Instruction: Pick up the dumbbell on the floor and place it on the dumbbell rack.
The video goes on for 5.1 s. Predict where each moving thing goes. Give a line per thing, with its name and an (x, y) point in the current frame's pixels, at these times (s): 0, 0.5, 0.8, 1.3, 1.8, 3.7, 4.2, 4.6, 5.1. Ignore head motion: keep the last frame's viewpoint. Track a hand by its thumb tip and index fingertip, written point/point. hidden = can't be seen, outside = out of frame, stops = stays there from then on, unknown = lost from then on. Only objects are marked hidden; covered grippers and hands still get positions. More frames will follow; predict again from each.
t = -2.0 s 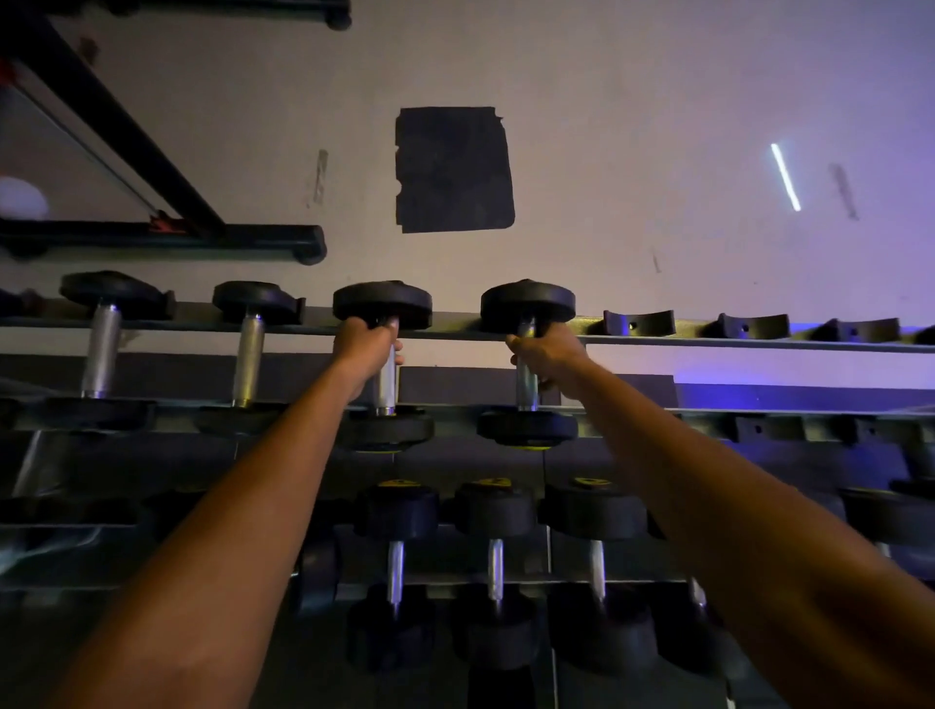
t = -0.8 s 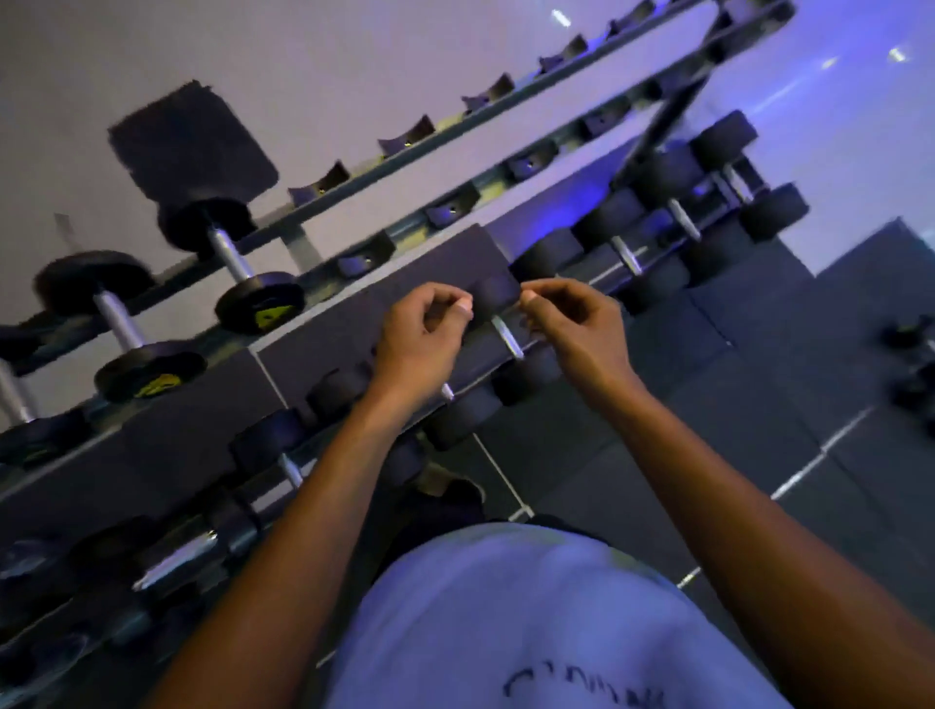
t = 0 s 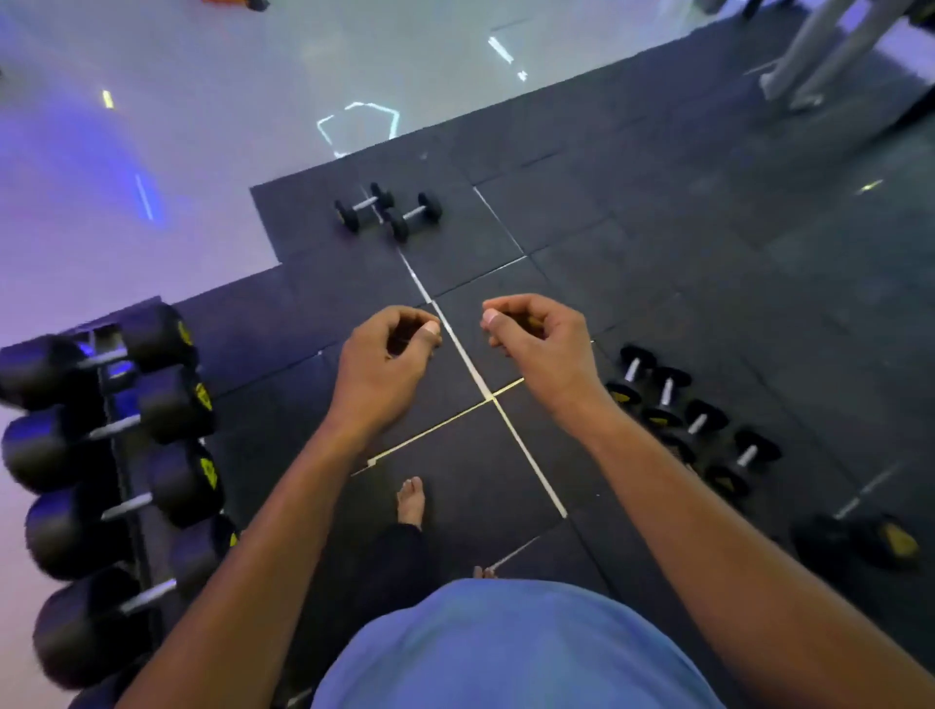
black 5 kg dumbbell: (631, 374) (631, 374) (631, 374) (631, 374) (631, 374) hidden hidden hidden (695, 300)
black 5 kg dumbbell: (666, 395) (666, 395) (666, 395) (666, 395) (666, 395) (656, 391) (680, 368) (707, 342) (761, 290)
left hand: (432, 326)/(440, 327) (600, 281)/(599, 286) (668, 327)/(667, 333) (742, 336)/(739, 341) (675, 354)/(669, 357) unknown
right hand: (493, 318)/(489, 313) (622, 311)/(623, 308) (689, 355)/(689, 355) (763, 348)/(760, 351) (714, 363)/(714, 362) (651, 382)/(650, 386) unknown

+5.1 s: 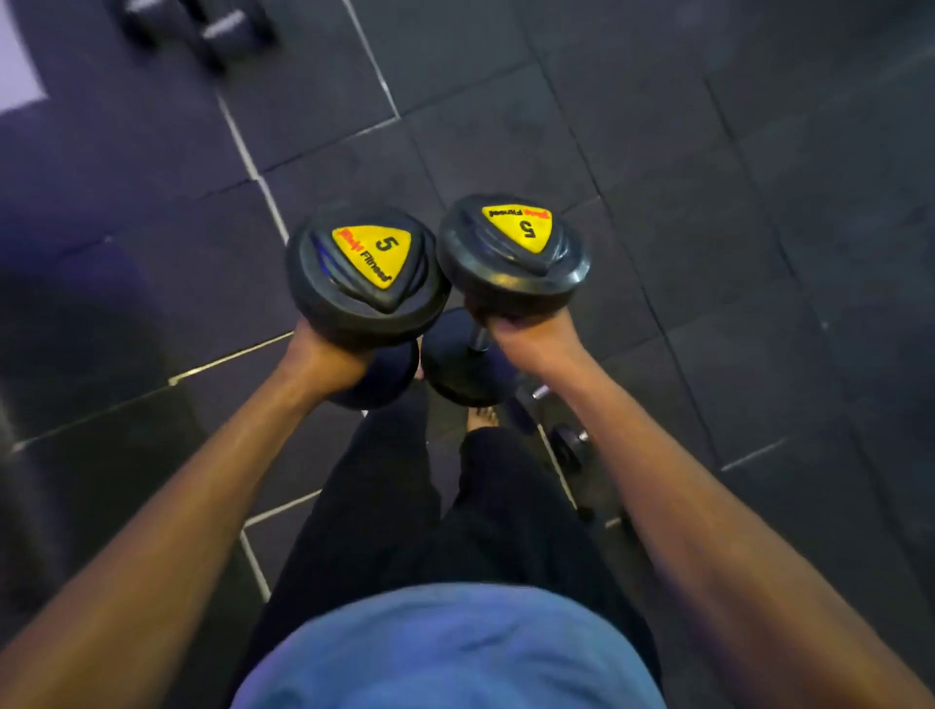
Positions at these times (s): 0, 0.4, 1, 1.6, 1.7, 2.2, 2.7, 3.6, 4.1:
black 5 kg dumbbell: (368, 304) outside hidden hidden outside outside outside outside outside
black 5 kg dumbbell: (497, 292) outside hidden hidden outside outside outside outside outside
left hand: (380, 323)/(368, 297) outside unknown
right hand: (483, 312)/(488, 293) outside unknown

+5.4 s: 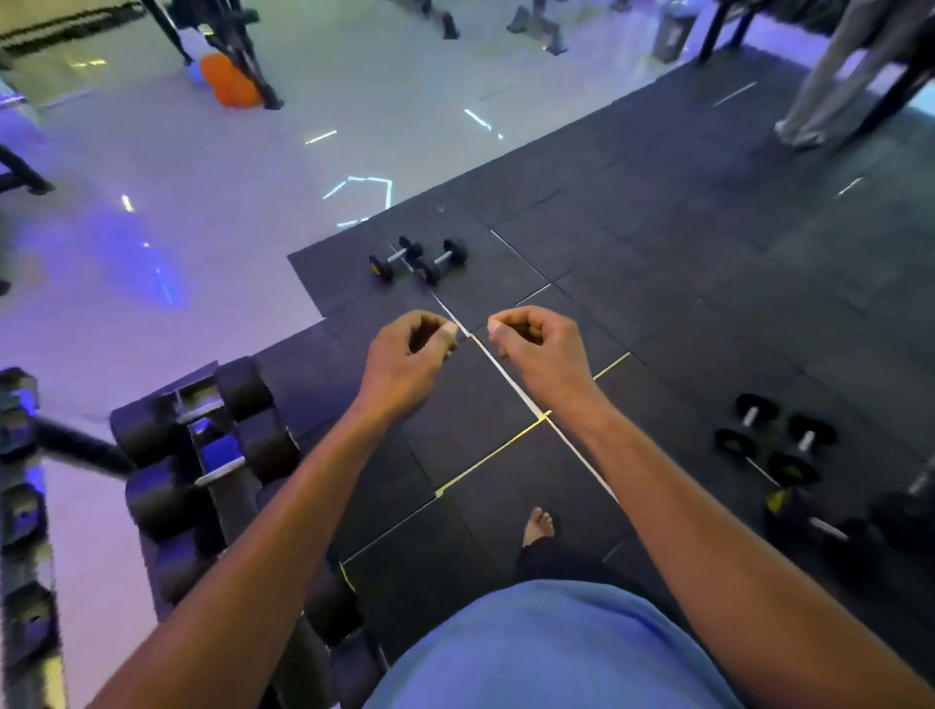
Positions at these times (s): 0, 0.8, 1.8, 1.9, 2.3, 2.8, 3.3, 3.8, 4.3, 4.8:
black 7.5 kg dumbbell: (443, 259) (443, 259) (443, 259) (443, 259) (443, 259) (443, 259) (446, 260) (448, 261) (451, 226) (438, 151)
left hand: (451, 328)/(457, 336) (470, 220)/(473, 224) (428, 153)/(429, 159) (428, 154)/(429, 159) (422, 199)/(420, 204) (440, 252)/(438, 253) (445, 265)/(441, 269) (447, 268)/(448, 269) (447, 240)/(447, 240) (439, 171)/(435, 175)
right hand: (495, 327)/(492, 330) (512, 213)/(508, 219) (444, 146)/(446, 153) (444, 147)/(445, 155) (441, 189)/(440, 193) (444, 249)/(445, 253) (448, 255)/(446, 254) (449, 256)/(448, 257) (447, 221)/(448, 220) (433, 140)/(434, 140)

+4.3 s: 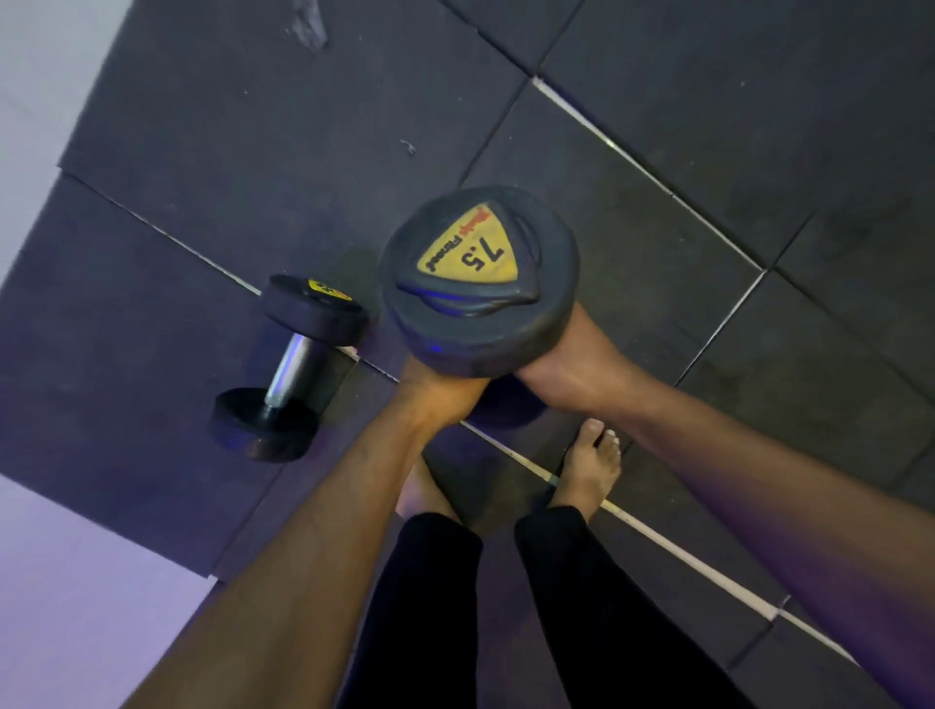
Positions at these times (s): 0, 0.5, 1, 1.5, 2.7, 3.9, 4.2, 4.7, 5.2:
black 7.5 kg dumbbell: (482, 307) (502, 436) hidden hidden hidden outside outside outside hidden
left hand: (479, 361)/(464, 327) (538, 570)/(434, 445) unknown

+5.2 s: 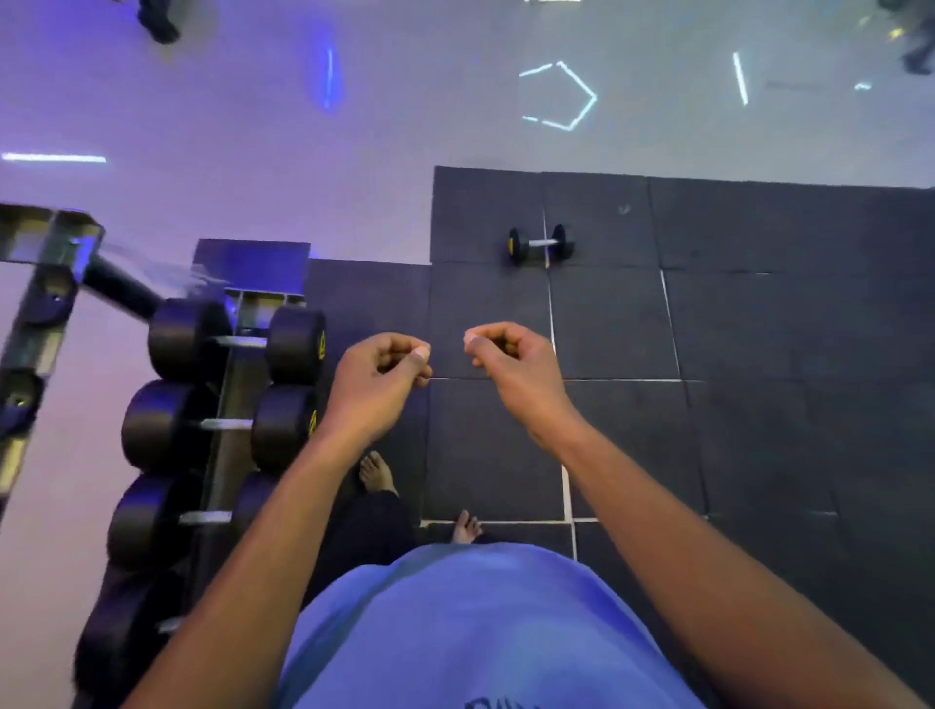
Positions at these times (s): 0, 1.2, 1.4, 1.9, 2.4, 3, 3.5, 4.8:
black 7.5 kg dumbbell: (541, 244) (541, 244) (541, 244) (546, 244) (541, 249) (586, 187) (609, 103) (68, 264)
left hand: (421, 352)/(426, 356) (585, 130)/(587, 132) (573, 155)/(576, 154) (545, 235)/(540, 235) (536, 242)/(533, 246) (570, 189)/(569, 186) (605, 114)/(592, 122) (133, 260)/(123, 255)
right hand: (471, 341)/(468, 344) (612, 147)/(607, 148) (594, 164)/(589, 165) (552, 235)/(549, 238) (551, 232)/(547, 237) (584, 166)/(588, 160) (615, 85)/(614, 72) (31, 250)/(12, 253)

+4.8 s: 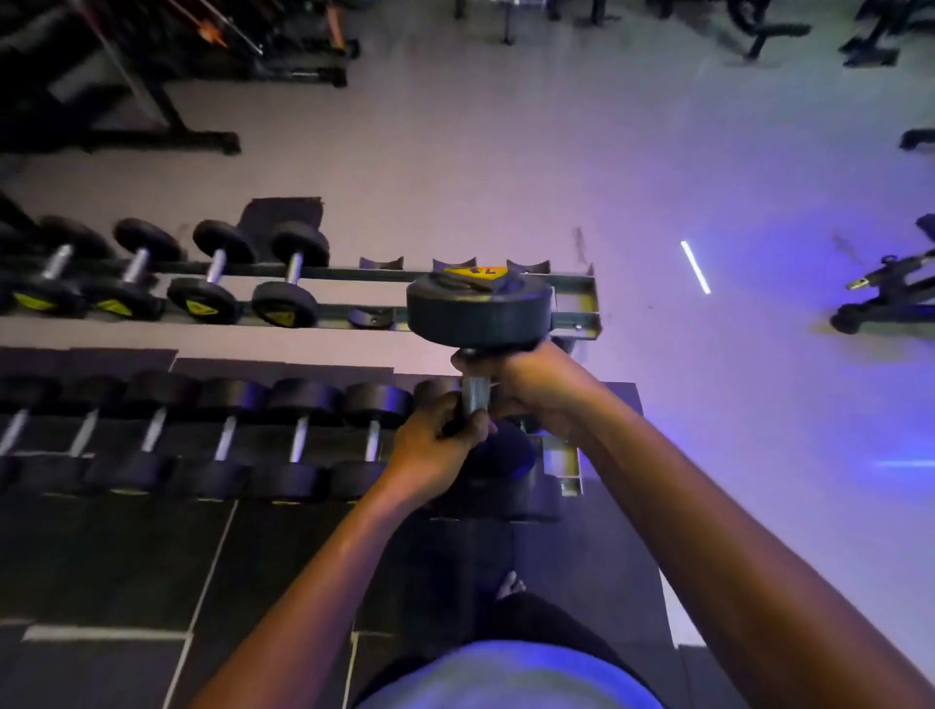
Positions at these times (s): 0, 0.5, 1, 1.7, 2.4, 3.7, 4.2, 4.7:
black 7.5 kg dumbbell: (478, 377) (404, 304) (366, 258) (371, 267) (371, 267) hidden hidden hidden
left hand: (485, 419)/(491, 409) (411, 319)/(415, 332) (368, 264)/(370, 277) (364, 266)/(366, 271) (262, 345)/(265, 333) outside unknown
right hand: (463, 369)/(465, 357) (393, 284)/(388, 277) (359, 243)/(359, 244) (377, 249)/(378, 251) (294, 301)/(287, 300) outside unknown

